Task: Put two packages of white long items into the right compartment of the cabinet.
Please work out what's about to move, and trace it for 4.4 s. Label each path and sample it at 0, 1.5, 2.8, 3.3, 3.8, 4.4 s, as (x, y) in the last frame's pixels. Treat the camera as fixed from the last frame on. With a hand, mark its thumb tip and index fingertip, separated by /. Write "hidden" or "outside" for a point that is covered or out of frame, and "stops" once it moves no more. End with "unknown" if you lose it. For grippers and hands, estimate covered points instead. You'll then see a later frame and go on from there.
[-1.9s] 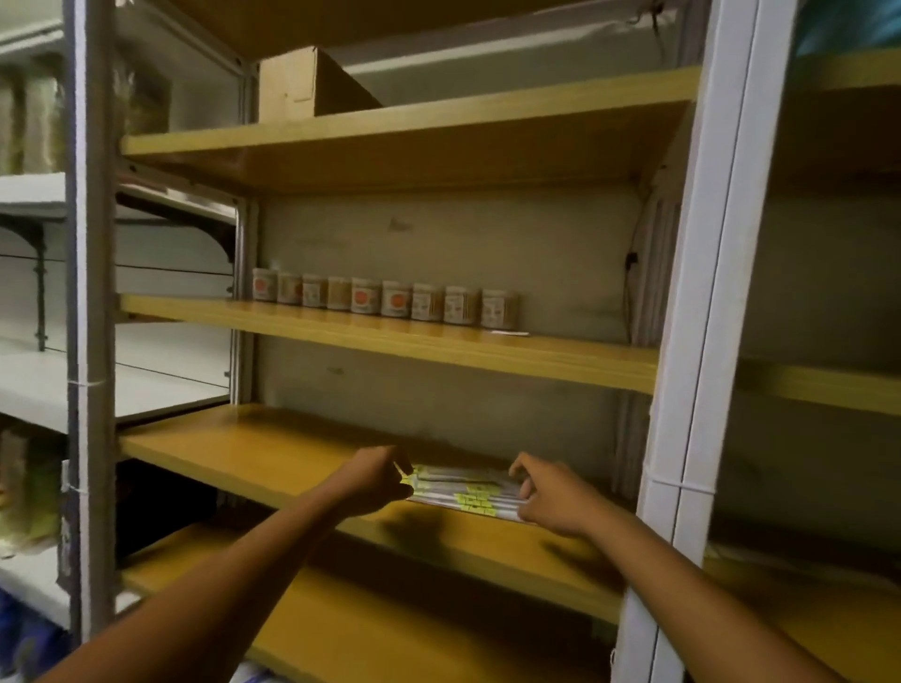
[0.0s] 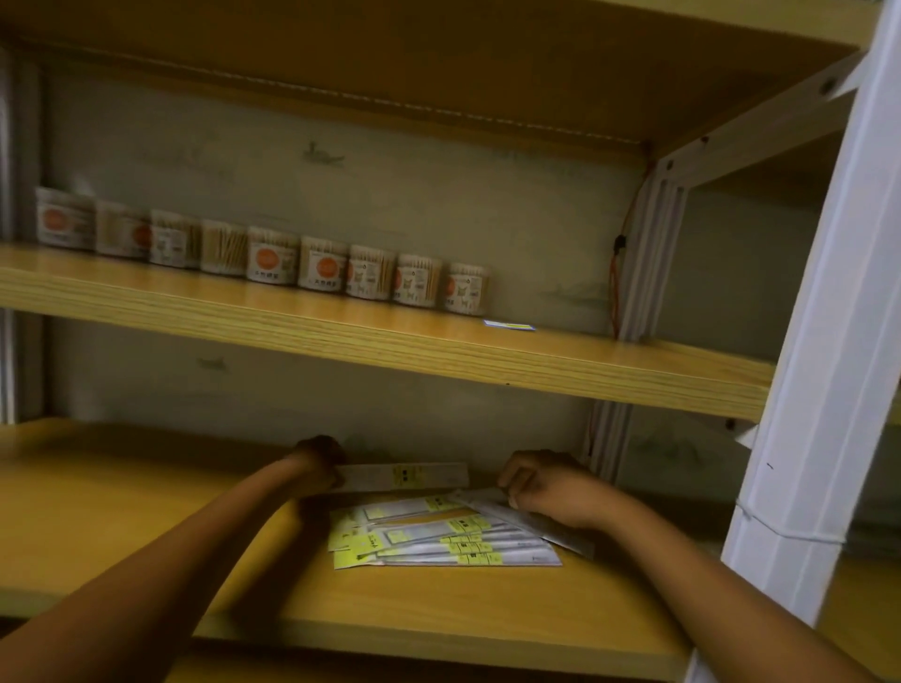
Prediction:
white packaged ruler with yellow-green label: (401, 476) (324, 449) (493, 524) outside outside outside
white packaged ruler with yellow-green label: hidden (393, 527) (540, 597) outside outside (871, 562)
left hand: (337, 472)/(339, 457) (256, 451)/(263, 433) (347, 525)/(342, 490) (723, 679)/(703, 645) outside (838, 497)/(811, 482)
right hand: (516, 498)/(502, 485) (452, 506)/(447, 507) (650, 615)/(621, 582) outside outside outside

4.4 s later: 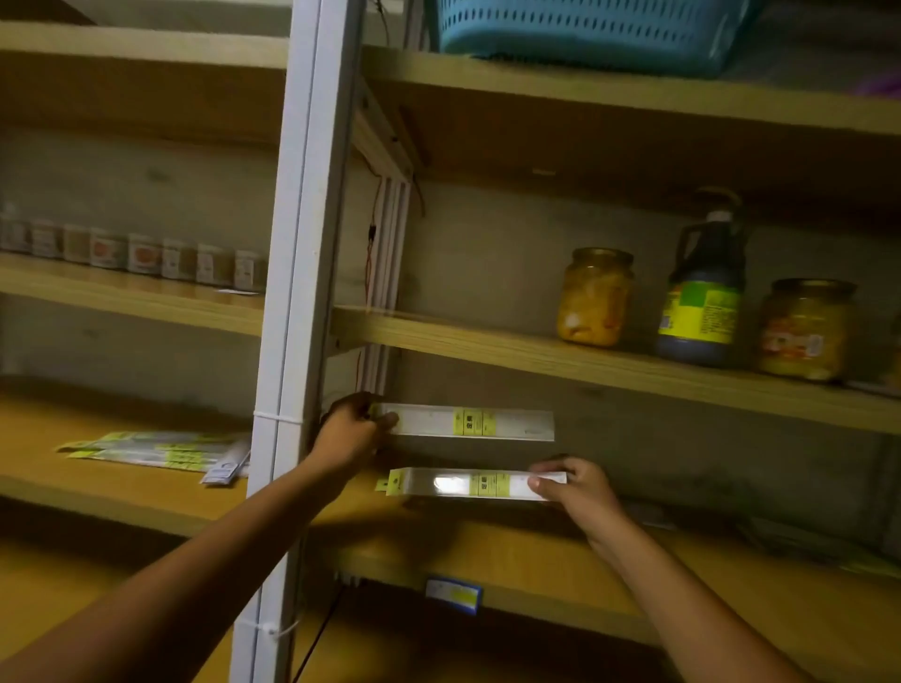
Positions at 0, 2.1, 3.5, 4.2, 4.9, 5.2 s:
white packaged ruler with yellow-green label: (465, 423) (468, 491) (357, 545) hidden hidden hidden
white packaged ruler with yellow-green label: (473, 484) (578, 495) hidden hidden hidden hidden
left hand: (395, 414)/(393, 405) (410, 469)/(396, 455) outside outside (99, 437)/(123, 428) (98, 428)/(107, 435)
right hand: (530, 484)/(531, 471) (587, 491)/(581, 470) (200, 636)/(203, 566) (116, 518)/(123, 474) (213, 436)/(220, 414) (220, 421)/(224, 404)

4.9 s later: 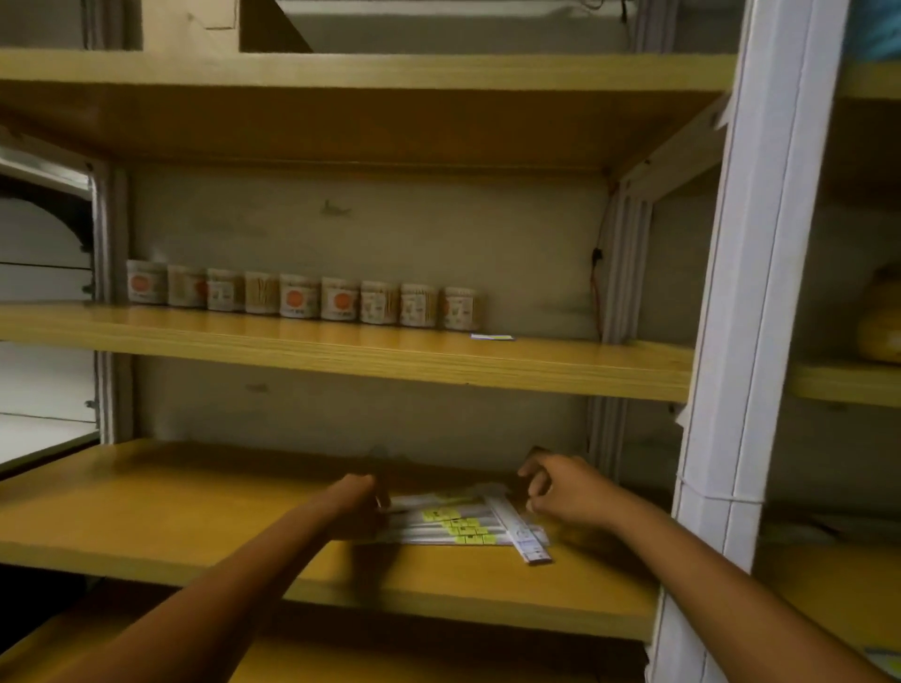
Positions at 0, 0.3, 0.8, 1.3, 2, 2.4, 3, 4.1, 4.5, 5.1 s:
white packaged ruler with yellow-green label: hidden (417, 509) (368, 472) (312, 440) (292, 423) (293, 426) (309, 441) outside outside (880, 507)
white packaged ruler with yellow-green label: hidden hidden (402, 503) (409, 501) (381, 467) (375, 463) (411, 474) outside outside outside
left hand: (376, 515)/(383, 500) (359, 503)/(365, 510) (312, 472)/(317, 465) (261, 448)/(269, 441) (242, 432)/(249, 423) (243, 436)/(249, 434) (266, 452)/(273, 450) outside outside (807, 499)/(799, 488)
right hand: (530, 505)/(518, 478) (528, 488)/(529, 468) (483, 492)/(476, 475) (460, 489)/(433, 475) (411, 461)/(413, 461) (408, 468)/(405, 461) (443, 484)/(431, 470) outside outside outside

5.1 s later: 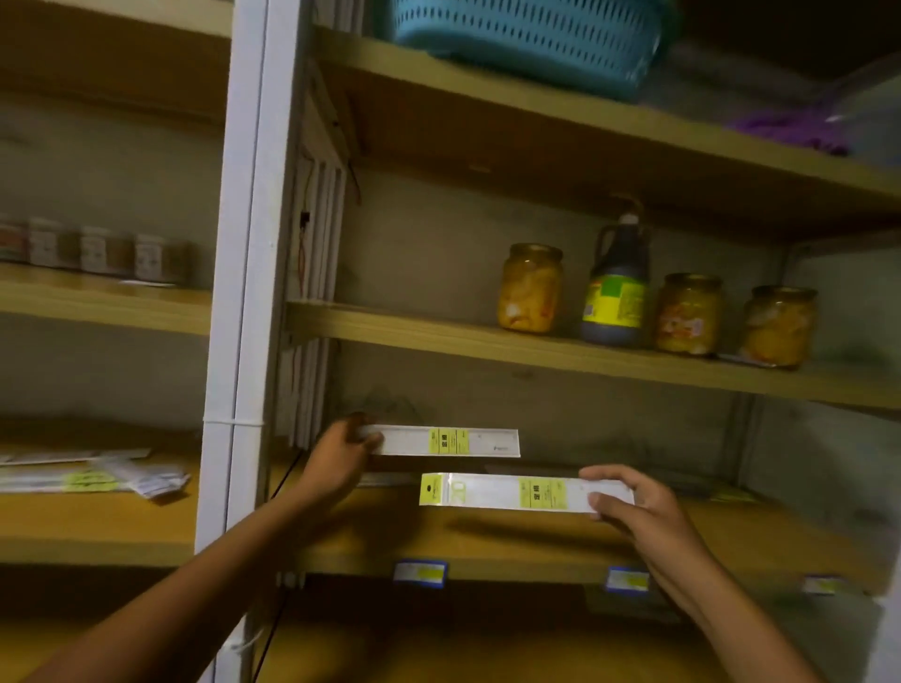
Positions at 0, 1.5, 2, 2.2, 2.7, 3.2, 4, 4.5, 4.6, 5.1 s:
white packaged ruler with yellow-green label: (439, 441) (410, 460) (406, 471) (405, 471) hidden hidden hidden hidden hidden hidden
white packaged ruler with yellow-green label: (525, 493) (426, 458) (412, 479) (414, 479) (402, 483) (402, 483) hidden hidden hidden hidden
left hand: (378, 434)/(384, 426) (364, 455)/(359, 448) (358, 477)/(364, 463) (363, 490)/(375, 475) (356, 523)/(365, 497) outside outside outside outside outside/(13, 445)
right hand: (591, 496)/(580, 477) (472, 453)/(466, 440) (450, 469)/(443, 470) (450, 470)/(444, 463) (454, 526)/(441, 494) (275, 628)/(282, 545) outside (48, 479)/(58, 429) (63, 468)/(70, 421) (97, 449)/(105, 409)

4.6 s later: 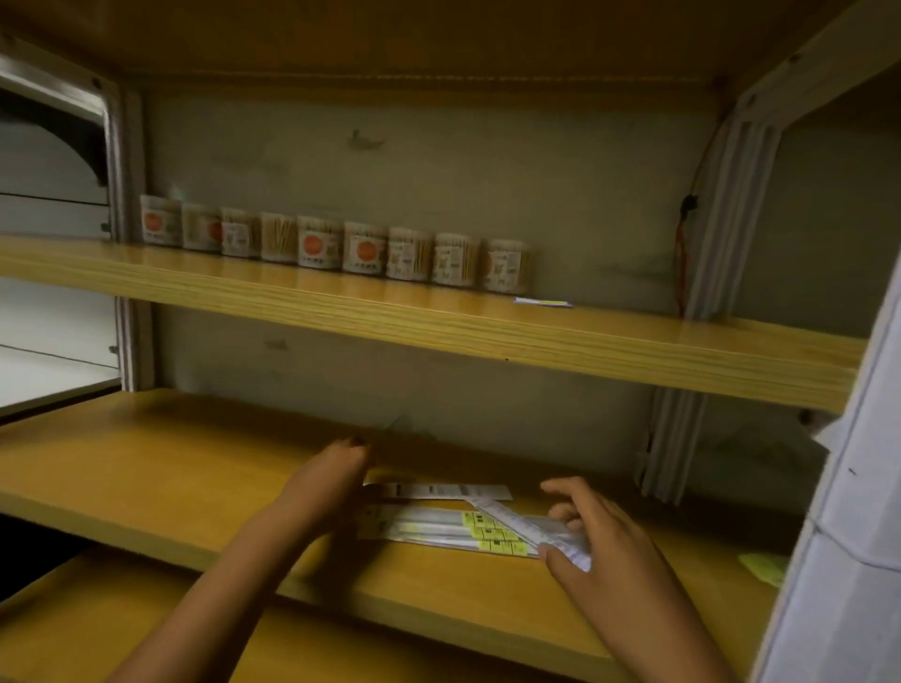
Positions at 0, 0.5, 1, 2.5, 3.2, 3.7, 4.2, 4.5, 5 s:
white packaged ruler with yellow-green label: (429, 491) (429, 485) (427, 485) (652, 534) outside outside (794, 558) (778, 553) (828, 569)
white packaged ruler with blue print: (528, 530) (528, 530) (528, 530) outside outside outside outside outside outside
left hand: (379, 488)/(378, 461) (384, 489)/(389, 470) (374, 467)/(380, 469) (553, 613)/(565, 568) outside outside (805, 546)/(787, 536) (794, 543)/(774, 542) outside/(899, 549)
right hand: (538, 550)/(535, 488) (555, 522)/(556, 472) (549, 530)/(553, 490) outside unknown

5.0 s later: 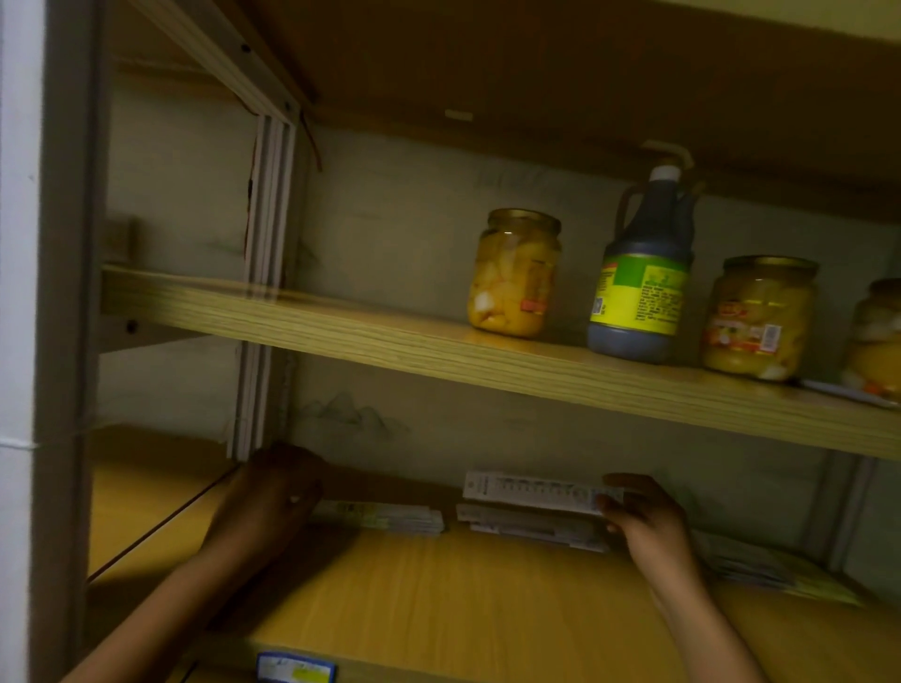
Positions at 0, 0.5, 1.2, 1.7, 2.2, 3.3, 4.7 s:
white packaged ruler with blue print: (543, 493) (524, 523) (501, 517) (519, 538) (519, 538) hidden hidden
left hand: (319, 485)/(326, 478) (403, 514)/(400, 484) (354, 532)/(357, 495) outside/(238, 603) outside outside outside
right hand: (598, 503)/(602, 485) (585, 513)/(584, 528) (528, 536)/(523, 511) (383, 679)/(382, 593) outside outside outside/(27, 459)

